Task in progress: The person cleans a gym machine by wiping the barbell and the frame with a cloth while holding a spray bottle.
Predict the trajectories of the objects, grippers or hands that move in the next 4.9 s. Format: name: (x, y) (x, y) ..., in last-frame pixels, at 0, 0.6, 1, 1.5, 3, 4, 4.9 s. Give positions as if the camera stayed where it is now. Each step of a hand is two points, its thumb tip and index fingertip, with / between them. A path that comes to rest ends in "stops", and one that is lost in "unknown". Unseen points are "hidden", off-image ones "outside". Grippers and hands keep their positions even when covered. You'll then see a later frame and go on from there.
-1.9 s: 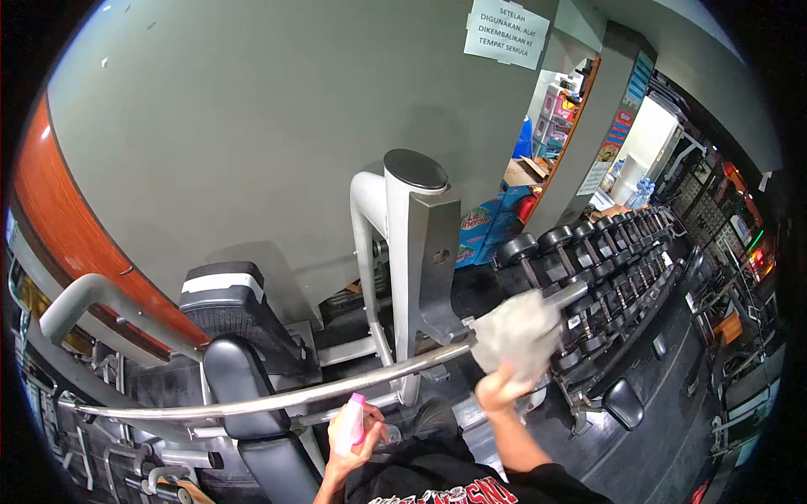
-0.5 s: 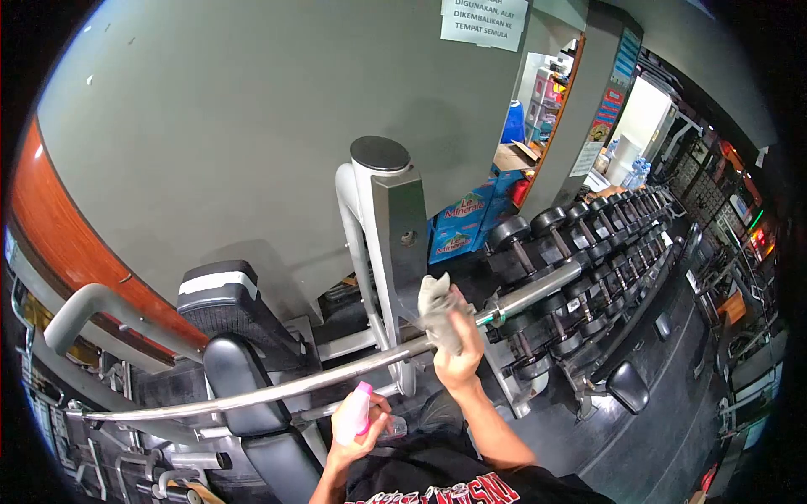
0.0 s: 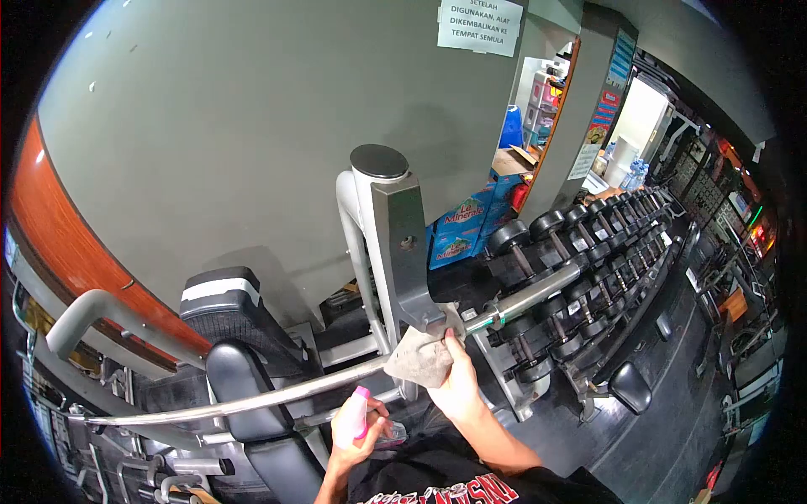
grey cleaning cloth: (424, 352) (412, 356) (437, 364) (443, 361) (360, 283) (389, 308) (423, 294)
spray bottle with pink nozzle: (359, 417) (348, 419) (361, 413) (351, 419) (345, 422) (321, 419) (326, 424)
left hand: (383, 416)/(378, 400) (370, 414)/(365, 402) (382, 411)/(376, 397) (373, 419)/(368, 404) (364, 420)/(359, 408) (343, 414)/(336, 400) (347, 419)/(341, 408)
right hand: (452, 329)/(434, 323) (444, 328)/(422, 324) (471, 336)/(448, 327) (477, 332)/(454, 321) (363, 331)/(344, 311) (425, 320)/(404, 307) (434, 283)/(422, 260)

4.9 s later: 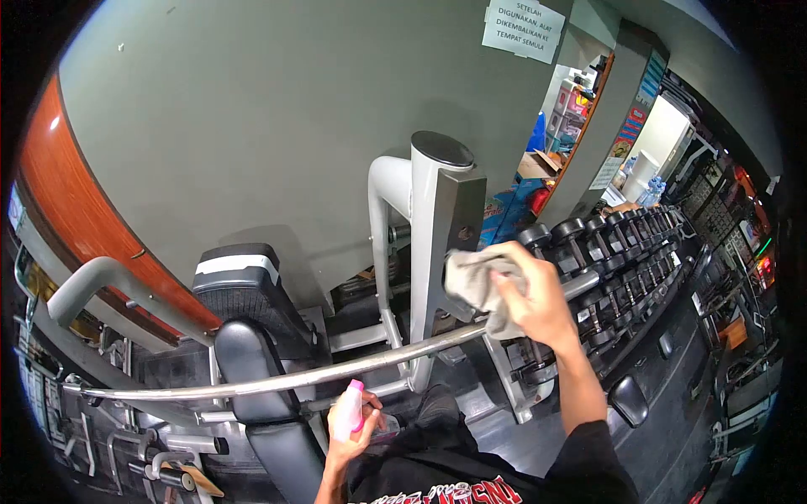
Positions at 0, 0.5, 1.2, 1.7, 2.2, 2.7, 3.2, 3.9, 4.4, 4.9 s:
grey cleaning cloth: (482, 283) (509, 294) (443, 343) (495, 353) (463, 296) (496, 329) (482, 341) (458, 334) (420, 341) (488, 333)
left hand: (376, 407)/(371, 395) (388, 406)/(385, 398) (373, 405)/(369, 398) (380, 406)/(378, 400) (386, 410)/(383, 404) (369, 412)/(364, 404) (389, 400)/(386, 393) (391, 399)/(388, 392) (385, 399)/(383, 394) (376, 408)/(372, 402)
right hand: (493, 273)/(484, 250) (525, 271)/(517, 253) (471, 320)/(456, 316) (530, 335)/(505, 320) (479, 293)/(468, 273) (502, 327)/(505, 311) (493, 324)/(488, 311) (468, 343)/(464, 326) (433, 364)/(411, 346) (512, 333)/(493, 323)

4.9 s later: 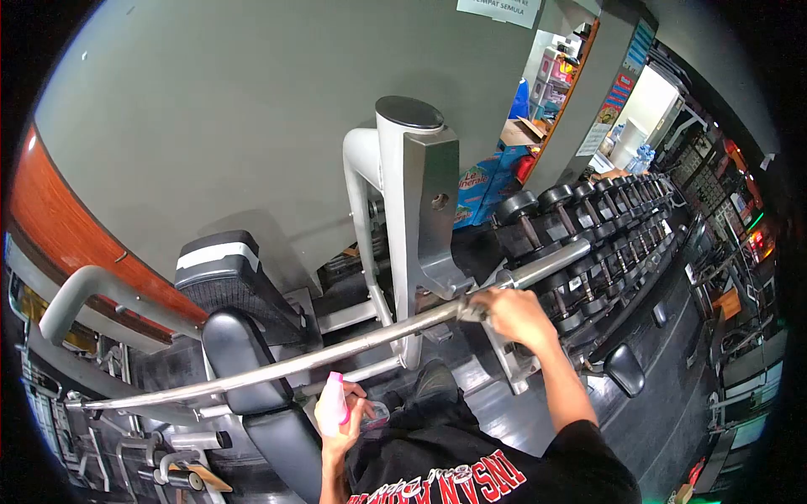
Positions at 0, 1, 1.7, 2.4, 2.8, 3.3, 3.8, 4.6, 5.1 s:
grey cleaning cloth: (474, 309) (472, 282) (488, 266) (502, 314) (502, 315) (486, 270) (482, 318) (488, 267) (493, 265)
spray bottle with pink nozzle: (337, 402) (383, 392) (371, 394) (395, 387) (405, 379) (438, 373) (420, 377) (411, 399) (411, 383)
left hand: (361, 395)/(356, 388) (405, 390)/(404, 380) (394, 391)/(391, 381) (417, 387)/(416, 379) (425, 379)/(423, 368) (450, 378)/(456, 369) (432, 381)/(434, 374) (428, 408)/(429, 396) (429, 391)/(434, 368)
right hand: (501, 308)/(480, 298) (480, 275)/(476, 267) (500, 290)/(492, 269) (512, 309)/(513, 296) (514, 307)/(513, 296) (486, 296)/(481, 280) (500, 305)/(491, 297) (486, 282)/(480, 269) (500, 272)/(500, 253)

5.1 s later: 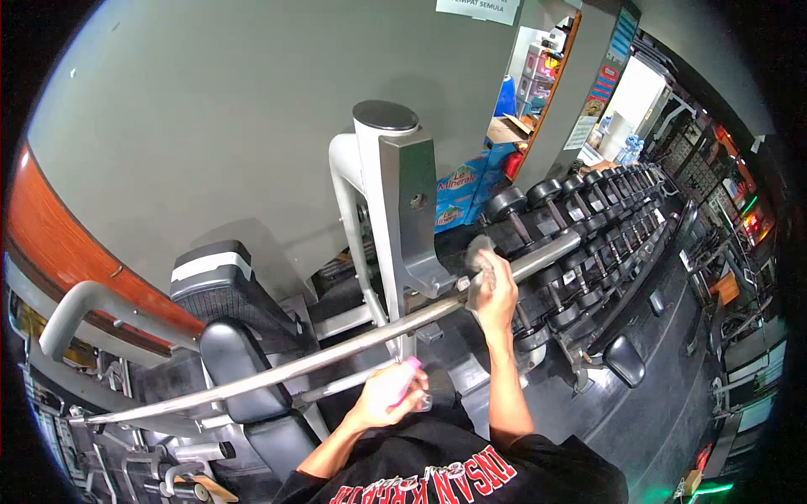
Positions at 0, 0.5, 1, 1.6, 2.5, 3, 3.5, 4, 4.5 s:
grey cleaning cloth: (479, 262) (431, 363) (426, 366) (429, 341) (407, 338) (408, 372) (406, 345) (413, 342) (417, 346)
spray bottle with pink nozzle: (402, 383) (364, 400) (363, 429) (406, 483) (372, 481) (360, 483) (353, 488) (363, 484) (366, 489)
left hand: (421, 390)/(424, 367) (384, 401)/(379, 377) (381, 423)/(375, 415) (422, 474)/(419, 471) (384, 475)/(382, 469) (374, 477)/(371, 471) (370, 484)/(366, 476) (379, 481)/(376, 476) (378, 485)/(380, 480)
right hand: (487, 269)/(486, 249) (455, 341)/(456, 333) (443, 348)/(428, 348) (428, 344)/(436, 329) (403, 352)/(406, 332) (419, 361)/(422, 358) (428, 334)/(418, 330) (412, 345)/(420, 327) (404, 361)/(407, 346)

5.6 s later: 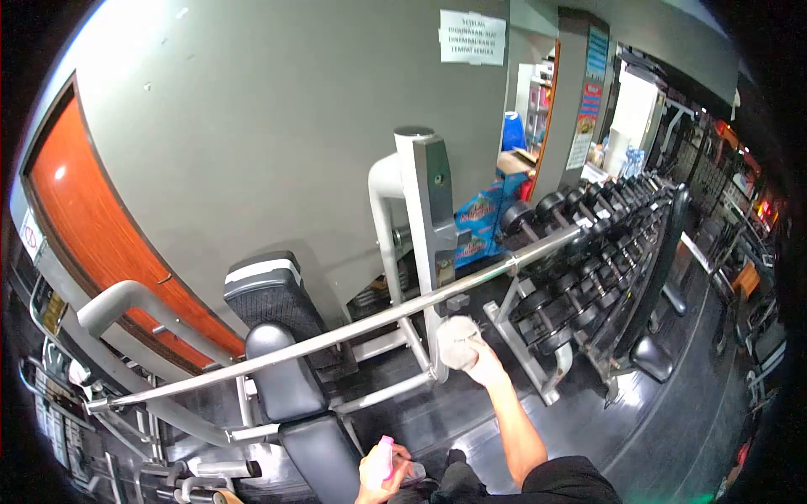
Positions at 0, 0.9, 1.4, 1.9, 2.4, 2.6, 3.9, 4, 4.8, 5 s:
grey cleaning cloth: (456, 341) (529, 363) (565, 332) (556, 283) (518, 247) (517, 245) (541, 236) (560, 227) (571, 221) (571, 222)
spray bottle with pink nozzle: (383, 461) (431, 429) (515, 365) (522, 318) (503, 283) (502, 278) (508, 273) (507, 274) (506, 284) (507, 282)
left hand: (406, 458)/(400, 440) (449, 431)/(445, 404) (530, 365)/(527, 351) (533, 318)/(530, 307) (515, 284)/(512, 274) (514, 278)/(511, 270) (517, 273)/(514, 261) (514, 274)/(511, 261) (516, 283)/(507, 267) (517, 281)/(509, 266)
right hand: (469, 337)/(461, 324) (548, 362)/(546, 334) (576, 312)/(563, 309) (559, 270)/(556, 261) (520, 248)/(524, 231) (517, 253)/(518, 231) (542, 252)/(537, 231) (562, 239)/(558, 220) (569, 229)/(569, 215) (569, 228)/(577, 210)

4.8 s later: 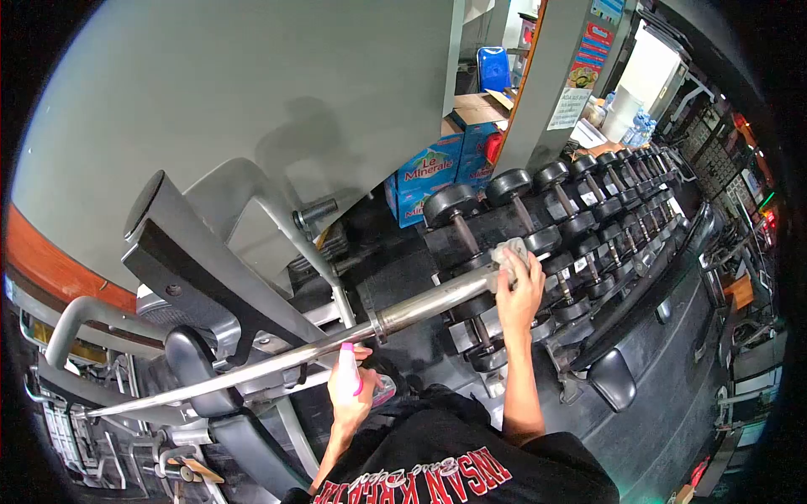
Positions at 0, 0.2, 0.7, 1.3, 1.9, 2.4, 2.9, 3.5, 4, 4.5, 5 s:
grey cleaning cloth: (507, 258) (505, 263) (405, 307) (502, 263) (455, 267) (512, 240) (506, 241) (489, 271) (498, 263) (424, 296) (502, 239)
left hand: (371, 369)/(360, 345) (372, 369)/(362, 346) (368, 368)/(359, 346) (372, 365)/(364, 344) (364, 368)/(356, 345) (358, 368)/(353, 355) (363, 370)/(361, 360) (353, 373)/(349, 362) (355, 369)/(350, 357) (356, 369)/(352, 355) (362, 373)/(359, 360)
right hand: (502, 271)/(506, 250) (499, 270)/(522, 244) (410, 325)/(417, 288) (498, 277)/(515, 255) (459, 289)/(474, 262) (514, 245)/(527, 227) (504, 248)/(508, 234) (487, 285)/(503, 258) (504, 279)/(515, 248) (435, 312)/(437, 279) (507, 237)/(512, 231)

